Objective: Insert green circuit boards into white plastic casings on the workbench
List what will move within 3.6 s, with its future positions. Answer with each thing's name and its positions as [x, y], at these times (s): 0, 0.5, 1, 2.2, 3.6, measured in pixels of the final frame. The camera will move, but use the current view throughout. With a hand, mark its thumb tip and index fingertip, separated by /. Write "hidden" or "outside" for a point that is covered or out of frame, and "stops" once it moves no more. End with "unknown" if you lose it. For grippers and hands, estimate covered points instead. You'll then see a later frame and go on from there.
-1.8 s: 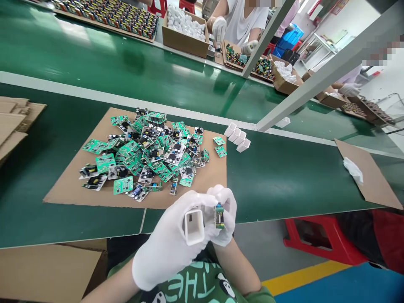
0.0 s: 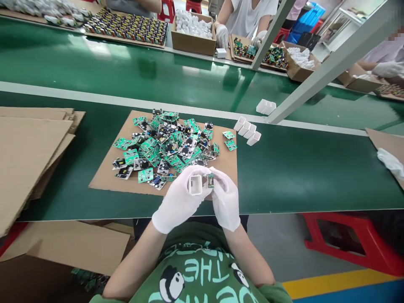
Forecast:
white plastic casing: [196, 185] [193, 188] [195, 190] [194, 197] [198, 186]
white plastic casing: [206, 182] [204, 184] hidden [206, 192] [209, 183]
green circuit board: [211, 181] [208, 184] [210, 182] [212, 192] [214, 182]
left hand: [208, 186]/[209, 174] [205, 190]/[206, 177] [205, 192]/[208, 178] [210, 199]/[210, 186] [213, 190]/[214, 172]
right hand: [211, 180]/[210, 170] [210, 181]/[208, 171] [211, 195]/[205, 189] [231, 190]/[233, 171] [218, 186]/[213, 173]

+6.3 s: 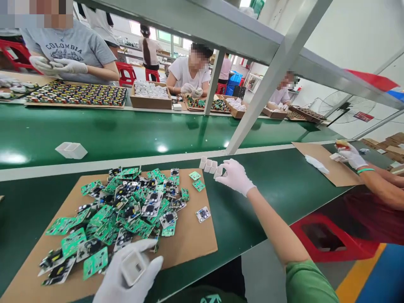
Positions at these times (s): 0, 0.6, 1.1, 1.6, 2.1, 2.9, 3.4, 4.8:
white plastic casing: [134, 268] [178, 259] [177, 260] [175, 254] [182, 265] [184, 273] [182, 275] [184, 272]
white plastic casing: [218, 173] [228, 176] stops
green circuit board: [199, 185] [199, 185] [199, 183] [198, 206] [194, 259] [187, 272] [186, 273] hidden
left hand: [156, 254]/[146, 242] [188, 258]/[183, 240] [187, 260]/[183, 242] [186, 257]/[178, 241] [185, 260]/[184, 246] [186, 266]/[189, 253] [187, 267]/[188, 253] [200, 270]/[188, 251]
right hand: [218, 177]/[221, 169] [209, 218]/[205, 214] [200, 187]/[199, 180] [208, 194]/[202, 199] [204, 270]/[206, 254] [199, 275]/[193, 266] outside/[182, 272] [192, 261]/[190, 273]

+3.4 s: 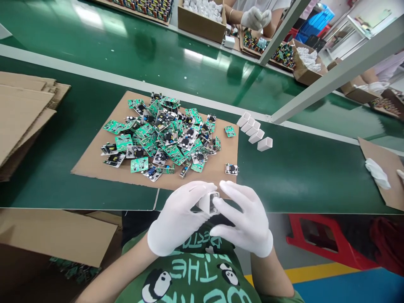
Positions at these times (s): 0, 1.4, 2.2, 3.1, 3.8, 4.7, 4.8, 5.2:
white plastic casing: [210, 203] [215, 202] [214, 170] [189, 78] stops
white plastic casing: [256, 136] [256, 136] [256, 136] [259, 134] [228, 181] [193, 189] [194, 189] [198, 192]
green circuit board: hidden hidden hidden hidden hidden [217, 159] [218, 168] [212, 189]
left hand: [211, 200]/[216, 190] [227, 206]/[221, 187] [203, 183]/[198, 154] [198, 162]/[199, 152] [217, 195]/[222, 170] [192, 191]/[195, 174] [192, 191]/[196, 174] [196, 192]/[204, 178]
right hand: [210, 232]/[211, 201] [222, 197]/[215, 205] [224, 159]/[214, 157] [264, 126]/[267, 113] [235, 184]/[228, 159] [224, 164]/[219, 157] [224, 176]/[221, 165] [224, 197]/[219, 190]

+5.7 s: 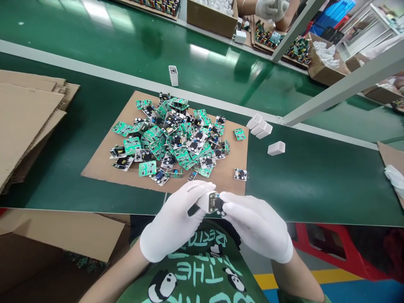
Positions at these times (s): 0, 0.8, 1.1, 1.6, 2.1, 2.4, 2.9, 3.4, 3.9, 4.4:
white plastic casing: [207, 202] [209, 208] [215, 211] [213, 214] [218, 213] [214, 211] [211, 210] [209, 202] [216, 214] [220, 219]
green circuit board: [217, 203] [215, 207] [216, 210] [212, 213] hidden hidden hidden hidden hidden hidden
left hand: [205, 201]/[214, 189] [209, 206]/[219, 194] [218, 216]/[227, 198] [221, 219]/[230, 204] [220, 218]/[221, 188] [210, 206]/[222, 191] [208, 206]/[221, 196] [212, 204]/[221, 195] [211, 211]/[223, 194] [215, 210]/[224, 197]
right hand: [233, 211]/[224, 206] [229, 215]/[216, 210] [218, 229]/[223, 195] [215, 217]/[217, 201] [232, 202]/[223, 209] [226, 199]/[214, 207] [221, 199]/[207, 199] [218, 197]/[198, 199] [227, 201]/[219, 209] [229, 201]/[226, 213]

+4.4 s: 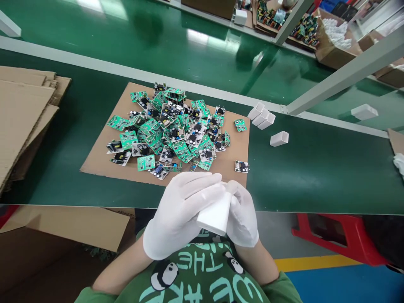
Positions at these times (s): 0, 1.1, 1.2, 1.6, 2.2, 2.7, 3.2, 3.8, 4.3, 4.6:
white plastic casing: [215, 213] [261, 36] stops
white plastic casing: [267, 121] [267, 121] [269, 119] [242, 170] [196, 190] [199, 189] [195, 188] [197, 187] [199, 190] [199, 191]
green circuit board: [207, 153] [207, 153] [207, 153] [207, 153] [209, 156] [220, 166] [217, 166] [212, 189] [208, 192] [206, 192]
green circuit board: [205, 164] [205, 164] [205, 164] [205, 164] [208, 165] [229, 169] stops
left hand: [215, 203]/[223, 189] [205, 182]/[210, 166] [209, 181]/[215, 166] [224, 197]/[228, 169] [197, 194]/[198, 177] [200, 194]/[201, 176] [196, 191]/[199, 173] [197, 189]/[202, 173] [197, 190]/[206, 175] [197, 191]/[206, 177]
right hand: [229, 193]/[226, 205] [259, 110]/[266, 92] [266, 124]/[270, 106] [246, 172]/[239, 159] [218, 158]/[207, 154] [214, 174]/[226, 156] [215, 171]/[216, 161] [216, 195]/[214, 185] [215, 194]/[208, 189] [215, 196]/[204, 189]

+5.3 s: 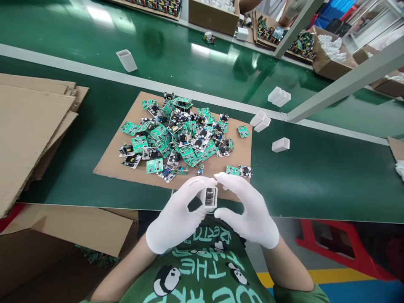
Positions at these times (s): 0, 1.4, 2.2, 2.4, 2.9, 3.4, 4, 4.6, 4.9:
white plastic casing: [210, 198] [206, 207] [201, 144] [255, 80] [254, 76] [253, 70] stops
white plastic casing: [284, 98] [284, 98] [284, 98] [284, 98] [222, 69] [278, 131] [271, 142] stops
green circuit board: [233, 171] [233, 171] [233, 171] [233, 171] [233, 171] [233, 171] [231, 174] [230, 186] [235, 189]
left hand: [211, 202]/[217, 185] [218, 207]/[215, 185] [197, 191]/[194, 164] [183, 188]/[183, 167] [171, 184]/[172, 168] [202, 179]/[207, 173] [212, 179]/[222, 168] [199, 176]/[206, 165] [209, 180]/[219, 167]
right hand: [215, 207]/[216, 179] [213, 197]/[193, 204] [221, 154]/[210, 157] [253, 92]/[256, 96] [219, 90]/[224, 82] [271, 136]/[277, 137] [228, 178]/[226, 163] [230, 186]/[224, 175] [235, 190]/[228, 177]

